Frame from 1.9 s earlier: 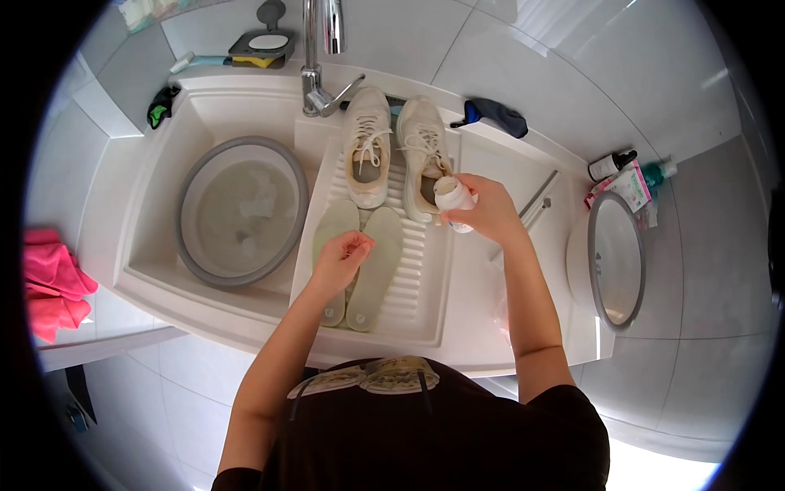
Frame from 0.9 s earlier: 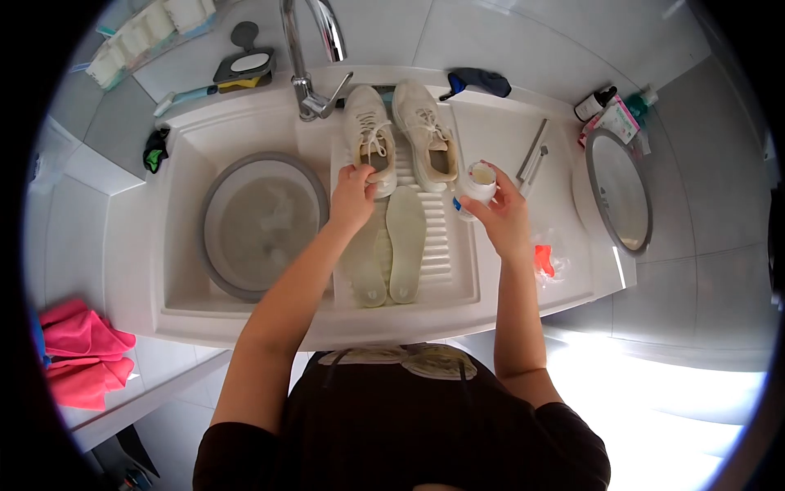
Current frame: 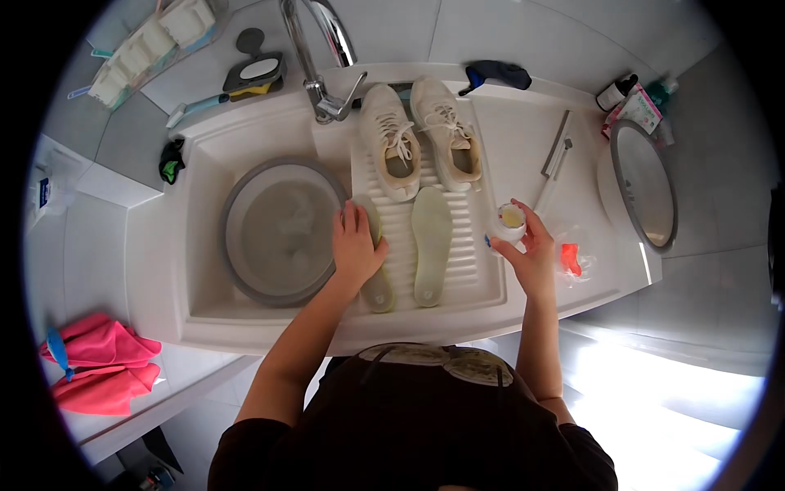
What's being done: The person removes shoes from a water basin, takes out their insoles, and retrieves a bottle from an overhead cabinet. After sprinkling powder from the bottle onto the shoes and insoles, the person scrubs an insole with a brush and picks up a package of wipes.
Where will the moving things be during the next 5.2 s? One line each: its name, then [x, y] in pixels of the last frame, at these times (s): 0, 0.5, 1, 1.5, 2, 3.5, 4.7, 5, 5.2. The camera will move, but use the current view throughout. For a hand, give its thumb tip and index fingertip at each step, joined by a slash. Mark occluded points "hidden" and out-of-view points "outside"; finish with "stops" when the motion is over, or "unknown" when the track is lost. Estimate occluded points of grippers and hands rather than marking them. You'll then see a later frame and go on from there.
small white bottle: [508, 226] [489, 208] [478, 173] [475, 217] [449, 209] [451, 222] [441, 248] stops
white sneaker: [391, 142] [391, 142] [399, 136] [405, 213] stops
pale green insole: [373, 255] [389, 231] [365, 212] stops
left hand: [381, 239]/[361, 206] [397, 218]/[380, 186] [423, 188]/[423, 169] [408, 261]/[410, 250] [409, 268]/[406, 246] [396, 260]/[393, 247] [402, 261]/[392, 253] [402, 259]/[389, 250] [397, 259]/[382, 242]
right hand: [493, 240]/[512, 203] [477, 223]/[494, 185] [465, 189]/[484, 149] [466, 236]/[473, 192] [453, 227]/[447, 191] [458, 238]/[446, 207] [452, 264]/[436, 231] [451, 262]/[435, 230] [445, 266]/[432, 232]

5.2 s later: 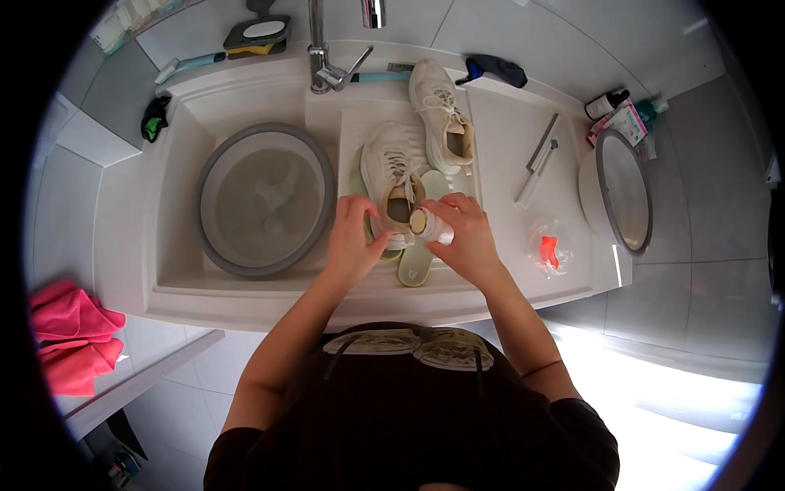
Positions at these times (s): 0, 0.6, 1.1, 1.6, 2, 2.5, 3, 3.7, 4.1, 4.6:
small white bottle: [430, 225] [415, 216] [413, 216] [405, 202] [404, 197] [426, 177] [427, 174] [417, 186] [435, 182] [442, 147]
left hand: [385, 233]/[373, 213] [376, 232]/[363, 207] [373, 230]/[360, 206] [367, 228]/[356, 207] [366, 225]/[356, 206] [363, 221]/[358, 203] [375, 216]/[373, 197] [370, 217]/[368, 200] [366, 216]/[363, 202] [379, 208]/[366, 202]
right hand: [435, 243]/[426, 207] [431, 225]/[408, 198] [432, 222]/[404, 198] [418, 216]/[400, 185] [417, 212]/[400, 179] [421, 197]/[419, 156] [435, 189]/[422, 157] [431, 196]/[412, 171] [439, 200]/[429, 163] [436, 167]/[440, 125]

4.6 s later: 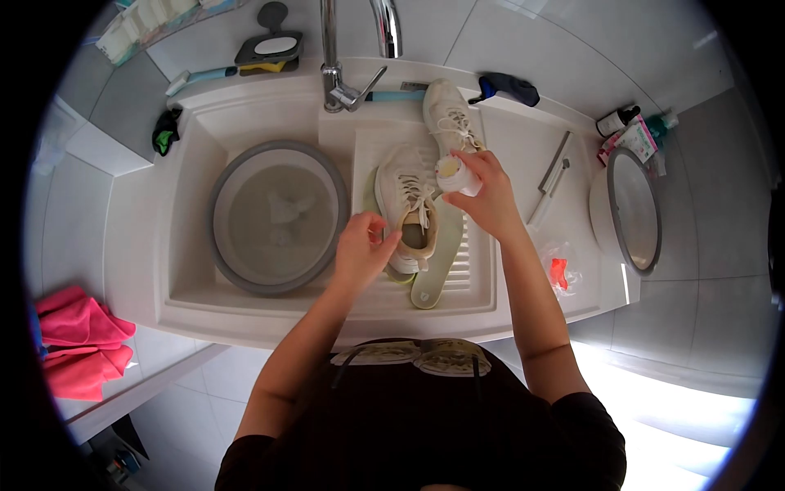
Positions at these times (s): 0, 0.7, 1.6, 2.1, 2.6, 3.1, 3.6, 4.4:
small white bottle: [457, 176] [484, 158] [486, 168] [499, 162] [506, 166] [497, 163] [513, 162] [556, 205]
white sneaker: [407, 205] [424, 213] [449, 216] [448, 215] [435, 199] [434, 195] [421, 179] [414, 149]
left hand: [393, 234]/[380, 228] [393, 257]/[385, 243] [420, 252]/[414, 242] [415, 252]/[410, 239] [404, 244]/[399, 230] [402, 240]/[396, 233] [394, 222]/[387, 217] [412, 179]/[391, 163]
right hand: [451, 196]/[455, 154] [478, 178]/[472, 138] [491, 183]/[477, 150] [501, 176]/[491, 143] [496, 181]/[492, 146] [500, 169]/[483, 144] [490, 180]/[500, 134] [521, 218]/[550, 179]

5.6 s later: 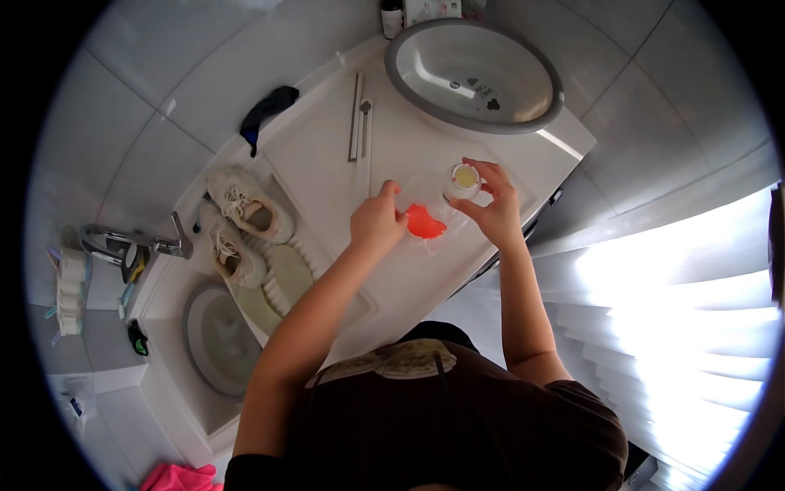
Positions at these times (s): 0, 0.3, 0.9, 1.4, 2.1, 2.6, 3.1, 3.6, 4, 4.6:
small white bottle: [462, 183] [437, 182] [428, 185] [428, 185] [428, 185] [428, 185] [428, 185] [428, 185] [428, 190] [429, 182]
red plastic piece: [424, 222] [427, 221] [410, 219] [415, 220] [441, 180] [448, 174] [445, 168] [443, 173] [440, 178] [431, 176]
left hand: [404, 216]/[397, 192] [411, 221]/[407, 193] [394, 232]/[391, 204] [393, 237]/[399, 207] [421, 179]/[417, 145] [417, 161]/[416, 133] [425, 160]/[425, 129] [419, 160]/[416, 138] [428, 171]/[419, 153] [441, 195]/[425, 154]
right hand: [457, 201]/[466, 160] [433, 197]/[441, 160] [414, 239]/[417, 223] [419, 236]/[422, 221] [442, 161]/[440, 158] [448, 154]/[444, 152] [451, 145]/[439, 147] [449, 154]/[445, 155] [443, 160]/[443, 157] [437, 183]/[436, 161]

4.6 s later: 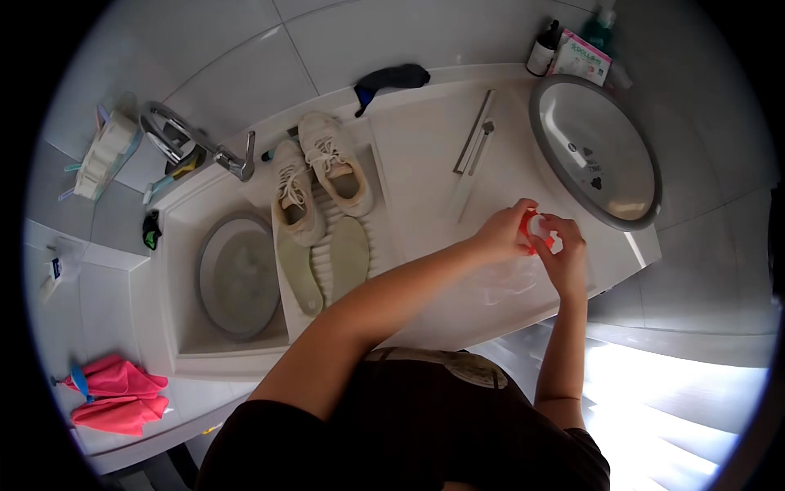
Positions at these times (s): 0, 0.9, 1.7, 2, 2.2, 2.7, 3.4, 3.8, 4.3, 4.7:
small white bottle: [529, 236] hidden hidden hidden hidden [525, 217] [518, 247] [542, 230] stops
white sneaker: [296, 194] [296, 194] [296, 194] [296, 194] [296, 194] [296, 194] [296, 194] [296, 194] [292, 193] [282, 169]
white bottle cap: [540, 227] hidden [536, 229] [539, 226] [545, 223] [534, 206] [534, 233] [560, 218] stops
red plastic piece: [531, 230] [533, 242] [530, 234] [531, 226] [540, 221] [526, 201] [530, 229] [554, 216] [556, 224] [556, 224]
left hand: [530, 250]/[535, 207] [534, 248]/[531, 196] [531, 250]/[525, 190] [534, 250]/[526, 189] [540, 247]/[535, 175] [530, 248]/[534, 170] [339, 259]/[329, 237] [310, 284]/[285, 265] [320, 286]/[296, 260] [325, 302]/[310, 271]
right hand: [536, 240]/[545, 221] [532, 234]/[535, 220] [533, 240]/[536, 216] [532, 238]/[541, 216] [538, 235]/[543, 209] [532, 230]/[541, 209] [523, 251]/[531, 232] [523, 235]/[538, 213] [303, 252]/[286, 228] [304, 216]/[297, 203]

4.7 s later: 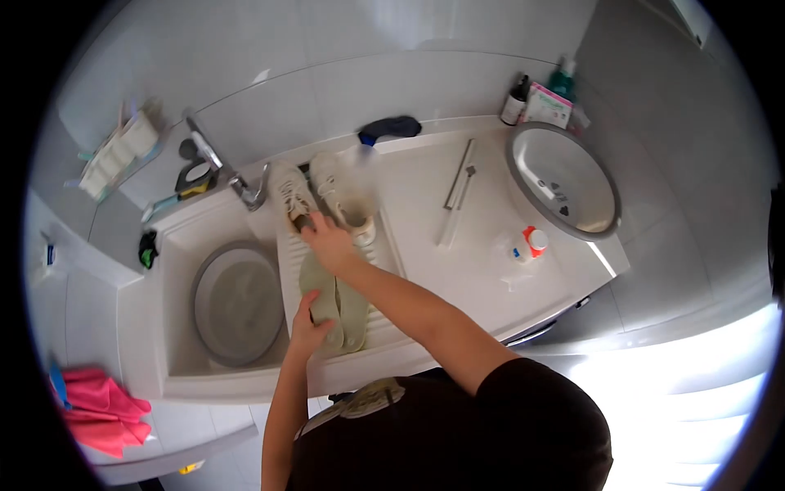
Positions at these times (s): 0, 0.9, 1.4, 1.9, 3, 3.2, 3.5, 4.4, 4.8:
white sneaker: [294, 200] [300, 200] [300, 200] [300, 200] [295, 194] [294, 194] [293, 194] [295, 176] [299, 183]
white sneaker: [343, 196] [342, 192] [334, 173] [335, 174] [330, 174] [326, 177] [327, 178] [334, 172] [331, 173]
pale green insole: [319, 298] [320, 282] [321, 280] [322, 280] [313, 270] stops
light blue scrub brush: [296, 179] [296, 179] [296, 179] [296, 179] hidden hidden hidden [396, 166] [290, 216]
left hand: [333, 322]/[319, 293] [335, 303]/[330, 279] [338, 306]/[332, 282] [341, 313]/[334, 281] [360, 220]/[348, 212] [355, 225]/[342, 219] [351, 226]/[339, 220] [339, 231]/[331, 205] [288, 279]/[271, 265]
right hand: [316, 241]/[311, 229] [361, 201]/[365, 193] [363, 198]/[371, 183] [398, 221]/[400, 217] [345, 172]/[337, 164] [342, 176]/[336, 167] [341, 172]/[338, 159] [416, 166]/[425, 156] [320, 189]/[336, 161]

